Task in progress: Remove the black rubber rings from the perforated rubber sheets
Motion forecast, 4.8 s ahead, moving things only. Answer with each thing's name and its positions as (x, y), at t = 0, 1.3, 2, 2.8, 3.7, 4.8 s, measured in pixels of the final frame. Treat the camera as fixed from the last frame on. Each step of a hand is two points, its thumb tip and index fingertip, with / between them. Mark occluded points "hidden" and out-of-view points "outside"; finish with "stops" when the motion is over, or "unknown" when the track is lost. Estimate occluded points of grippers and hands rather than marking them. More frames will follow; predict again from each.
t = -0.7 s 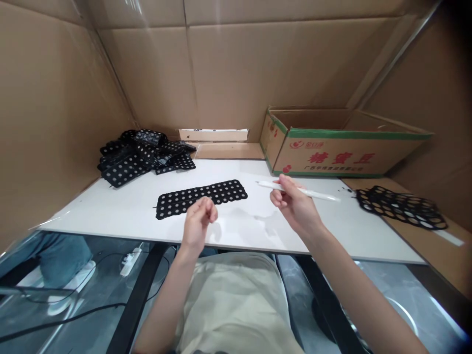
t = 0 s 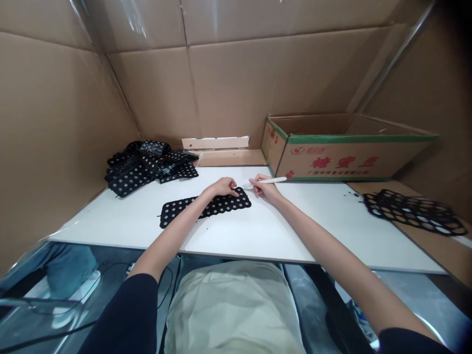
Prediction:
white pen-shaped tool: (265, 182) (266, 182) (265, 183) (256, 184) (257, 188) (272, 179)
right hand: (250, 180)/(257, 184) (250, 182)/(256, 184) (248, 184)/(253, 186) (245, 188)/(249, 189) (249, 190)/(251, 190) (257, 187)/(260, 186)

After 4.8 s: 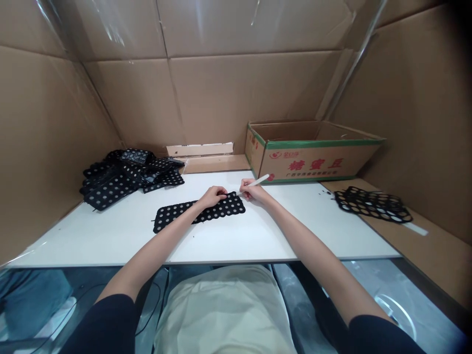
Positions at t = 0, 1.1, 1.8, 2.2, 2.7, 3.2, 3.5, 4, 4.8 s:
white pen-shaped tool: (255, 183) (257, 181) (281, 169) (283, 171) (216, 191) (217, 194) (218, 194) (215, 196) (213, 192)
black perforated rubber sheet: (200, 210) (209, 206) (231, 198) stops
left hand: (227, 196)/(228, 196) (223, 197)/(222, 191) (205, 204)/(199, 197) (208, 196)/(207, 188) (199, 196)/(194, 197) (201, 196)/(190, 201) (202, 197)/(189, 201) (199, 197)/(192, 201) (200, 195)/(189, 198)
right hand: (241, 191)/(244, 190) (248, 189)/(249, 187) (273, 170)/(271, 172) (273, 164)/(272, 162) (208, 190)/(211, 191) (208, 197)/(211, 196) (208, 197)/(211, 196) (204, 199)/(209, 199) (203, 189)/(207, 195)

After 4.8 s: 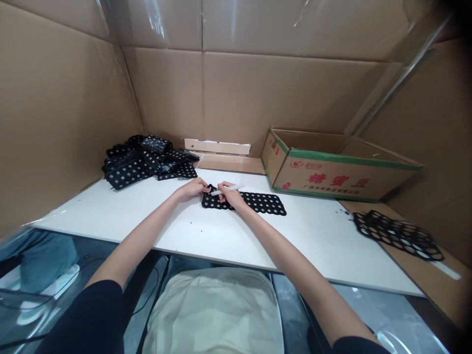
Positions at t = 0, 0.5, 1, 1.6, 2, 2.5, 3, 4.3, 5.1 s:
black perforated rubber sheet: (244, 202) (241, 201) (242, 200) (242, 200) (242, 200) (240, 200) (236, 198) stops
left hand: (213, 191)/(201, 191) (209, 191)/(198, 192) (211, 190)/(200, 192) (213, 188)/(206, 191) (214, 188)/(211, 191) (215, 191)/(205, 193) (211, 191)/(201, 190) (216, 185)/(204, 187) (211, 187)/(198, 186)

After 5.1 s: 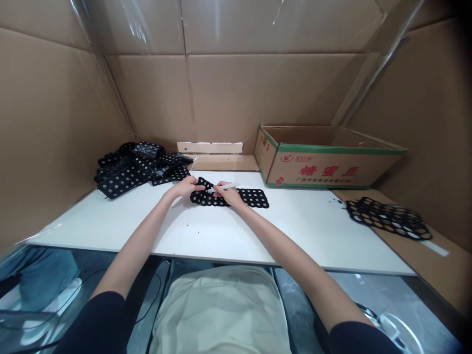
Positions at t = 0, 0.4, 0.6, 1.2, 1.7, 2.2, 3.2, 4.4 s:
left hand: (206, 188)/(192, 189) (198, 192)/(199, 188) (196, 194)/(197, 191) (202, 202)/(205, 194) (207, 200)/(205, 196) (207, 200)/(204, 198) (207, 200)/(207, 196) (210, 199)/(209, 196)
right hand: (213, 186)/(216, 192) (219, 182)/(219, 186) (219, 185)/(221, 188) (216, 190)/(220, 191) (215, 192)/(219, 192) (213, 196)/(216, 198) (215, 199)/(218, 198) (219, 193)/(224, 193)

